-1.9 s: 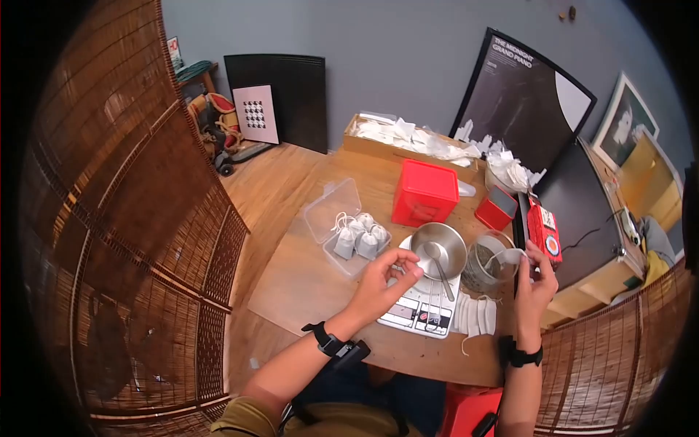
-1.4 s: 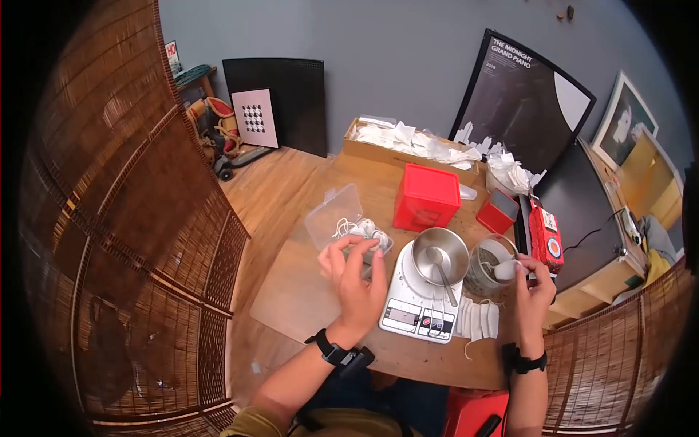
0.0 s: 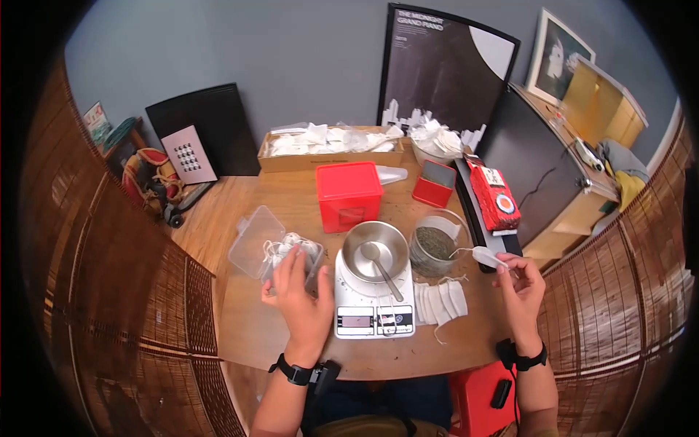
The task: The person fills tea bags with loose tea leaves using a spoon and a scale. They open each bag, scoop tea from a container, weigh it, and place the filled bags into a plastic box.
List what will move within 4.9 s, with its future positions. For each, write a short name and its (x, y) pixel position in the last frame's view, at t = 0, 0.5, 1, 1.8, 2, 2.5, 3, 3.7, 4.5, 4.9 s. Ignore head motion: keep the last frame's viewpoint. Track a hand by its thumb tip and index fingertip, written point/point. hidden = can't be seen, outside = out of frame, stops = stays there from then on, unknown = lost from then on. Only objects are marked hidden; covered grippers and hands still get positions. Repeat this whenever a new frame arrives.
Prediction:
white drawstring tea bag: (486, 257) (467, 297) stops
white drawstring tea bag: hidden (313, 265) (358, 285) (362, 291) (360, 295) (365, 298) (360, 299) (359, 302) stops
left hand: (324, 272)/(305, 253) (314, 285)/(311, 263) (352, 291)/(350, 280) (356, 297)/(357, 281) (358, 301)/(357, 286) (352, 297)/(357, 292) (346, 293)/(351, 288) (342, 296)/(346, 294) (347, 295)/(351, 294) (345, 291)/(350, 292)
right hand: (502, 266)/(504, 263) (471, 319)/(474, 306) (419, 303)/(420, 285) (381, 293)/(386, 277) (376, 296)/(375, 288) (375, 294)/(378, 288) (379, 298)/(379, 290) (374, 308)/(380, 300) (376, 302)/(375, 295) (374, 308)/(370, 295)

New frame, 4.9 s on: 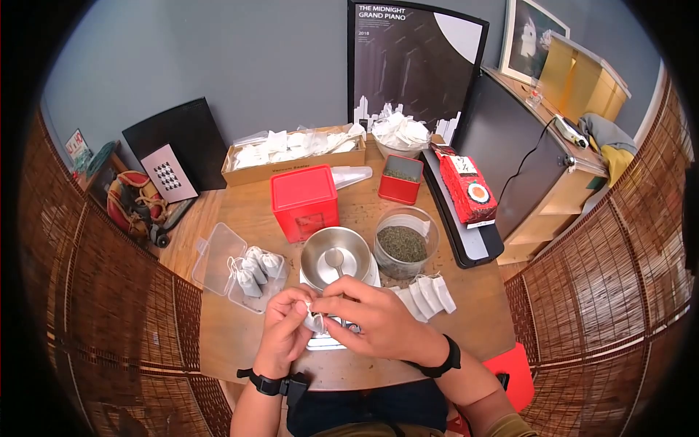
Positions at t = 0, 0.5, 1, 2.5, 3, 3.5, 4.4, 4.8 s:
white drawstring tea bag: (315, 320) (311, 319) (313, 309) (341, 306) (434, 225) (431, 220) (425, 222) (423, 229)
left hand: (300, 304)/(307, 304) (304, 303)/(312, 307) (304, 308)/(313, 296) (303, 330)/(322, 287) (291, 328)/(326, 291) (290, 323)/(325, 291) stops
right hand: (328, 321)/(320, 309) (327, 332)/(327, 321) (324, 329)/(319, 306) (338, 317)/(342, 292) (431, 230)/(443, 214) (435, 218)/(444, 203) (432, 220)/(435, 205) (426, 227)/(429, 214)

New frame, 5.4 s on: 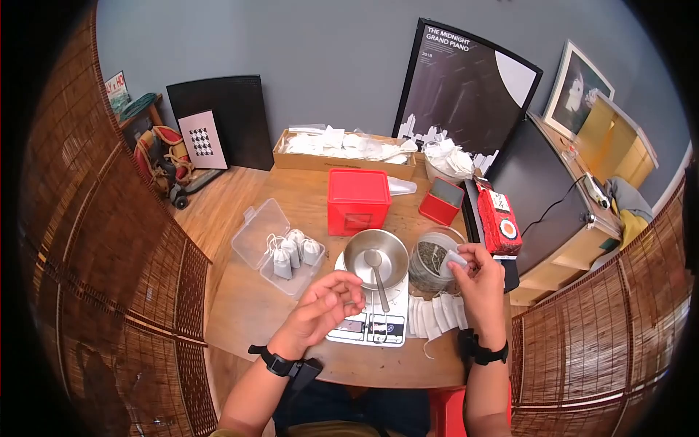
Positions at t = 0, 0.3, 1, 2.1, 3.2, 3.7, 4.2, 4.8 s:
white drawstring tea bag: (454, 262) (452, 265) (455, 259) (480, 286) hidden hidden hidden hidden
white drawstring tea bag: (310, 252) (310, 252) (310, 252) (310, 252) (307, 254) (315, 243) (355, 284) (347, 290)
left hand: (331, 298)/(359, 282) (330, 295)/(358, 280) (325, 293)/(355, 279) (320, 288)/(347, 276) (319, 274)/(318, 309) (312, 267)/(318, 304) (307, 267)/(351, 265) (337, 286)/(355, 273)
right hand: (454, 264)/(462, 252) (451, 266)/(460, 257) (468, 254)/(468, 253) (493, 298)/(492, 297) (313, 254)/(316, 246) (330, 242)/(335, 236) (366, 278)/(370, 267) (359, 287)/(359, 277)

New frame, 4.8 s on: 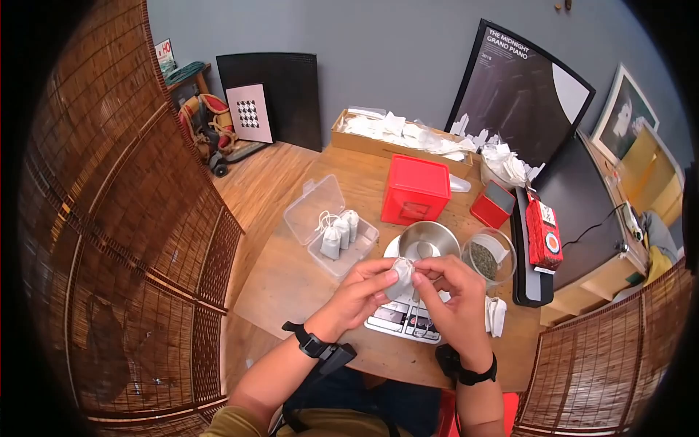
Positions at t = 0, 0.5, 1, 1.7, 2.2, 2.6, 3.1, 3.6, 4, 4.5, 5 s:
white drawstring tea bag: (400, 279) (399, 287) (408, 286) (409, 282) (408, 283) (409, 285) (412, 285) (410, 284) (533, 246) (524, 257) (525, 249)
left hand: (392, 274)/(410, 263) (392, 277)/(402, 276) (397, 281)/(401, 276) (391, 273)/(396, 266) (389, 275)/(394, 266) (393, 286)/(392, 268) (393, 279)/(392, 272) (390, 287)/(402, 260) stops
right hand: (417, 277)/(419, 267) (414, 287)/(417, 281) (411, 291)/(421, 285) (413, 287)/(422, 278) (413, 288)/(420, 282) (419, 285)/(421, 274) (419, 286)/(422, 279) (407, 299)/(416, 271) (518, 257)/(527, 241) (517, 257)/(530, 251) (523, 252)/(535, 238)

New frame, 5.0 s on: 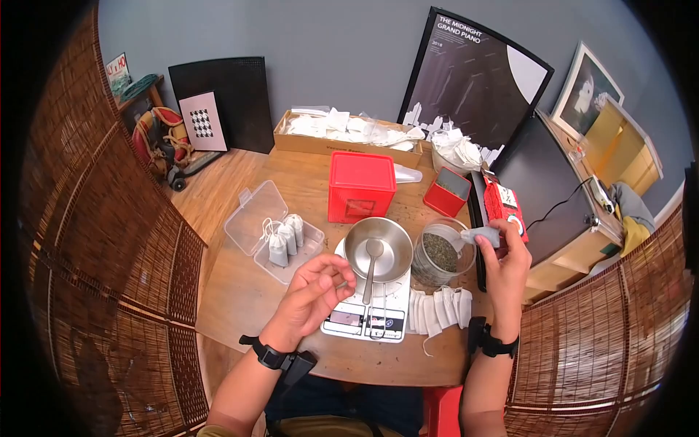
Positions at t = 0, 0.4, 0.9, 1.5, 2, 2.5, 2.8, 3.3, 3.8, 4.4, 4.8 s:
white drawstring tea bag: (482, 237) (457, 231) (471, 238) (469, 251) (461, 256) (471, 248) (476, 245) (508, 257) (472, 312) hidden hidden
left hand: (323, 278)/(342, 263) (323, 278)/(342, 263) (323, 278)/(342, 264) (324, 278)/(342, 264) (323, 276)/(341, 263) (323, 276)/(340, 264) (323, 276)/(341, 263) (321, 274)/(341, 263) (325, 277)/(340, 264) (326, 263)/(334, 268) (312, 256)/(331, 264)
right hand: (481, 239)/(493, 224) (462, 235)/(465, 220) (479, 241)/(479, 224) (477, 256)/(477, 238) (468, 259)/(470, 239) (479, 255)/(485, 231) (485, 252)/(492, 230) (517, 265)/(527, 249) (488, 332)/(474, 311) (332, 264)/(315, 258) (293, 252)/(277, 247)

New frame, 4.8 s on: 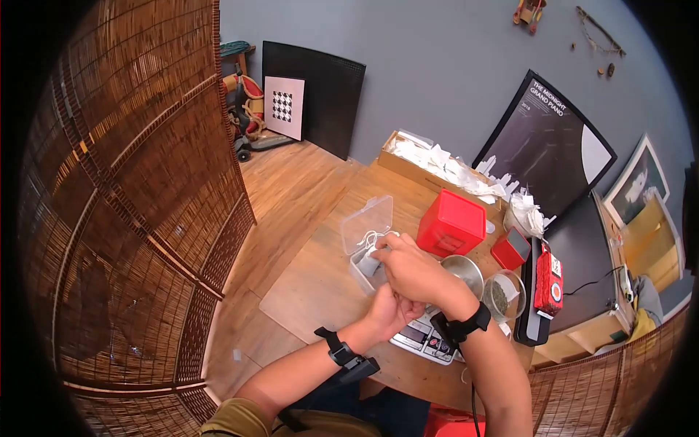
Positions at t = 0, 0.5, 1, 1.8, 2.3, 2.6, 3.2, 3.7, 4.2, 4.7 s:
white drawstring tea bag: (369, 262) (472, 294) (438, 318) (433, 318) (441, 315) (436, 320) (439, 323) (439, 312) (441, 310) (440, 324)
left hand: (405, 274)/(420, 285) (413, 287)/(416, 293) (428, 300)/(436, 292) (432, 308)/(438, 304) (433, 317)/(437, 301) (433, 308)/(444, 303) (432, 314)/(442, 308) (437, 328)/(450, 311) (440, 332)/(455, 287) (434, 340)/(453, 287)
right hand: (392, 266)/(375, 256) (493, 291)/(494, 283) (454, 323)/(464, 311) (448, 325)/(455, 317) (453, 326)/(464, 321) (447, 329)/(456, 321) (452, 327)/(460, 321) (453, 326)/(460, 315) (446, 332)/(462, 307) (447, 343)/(464, 326)

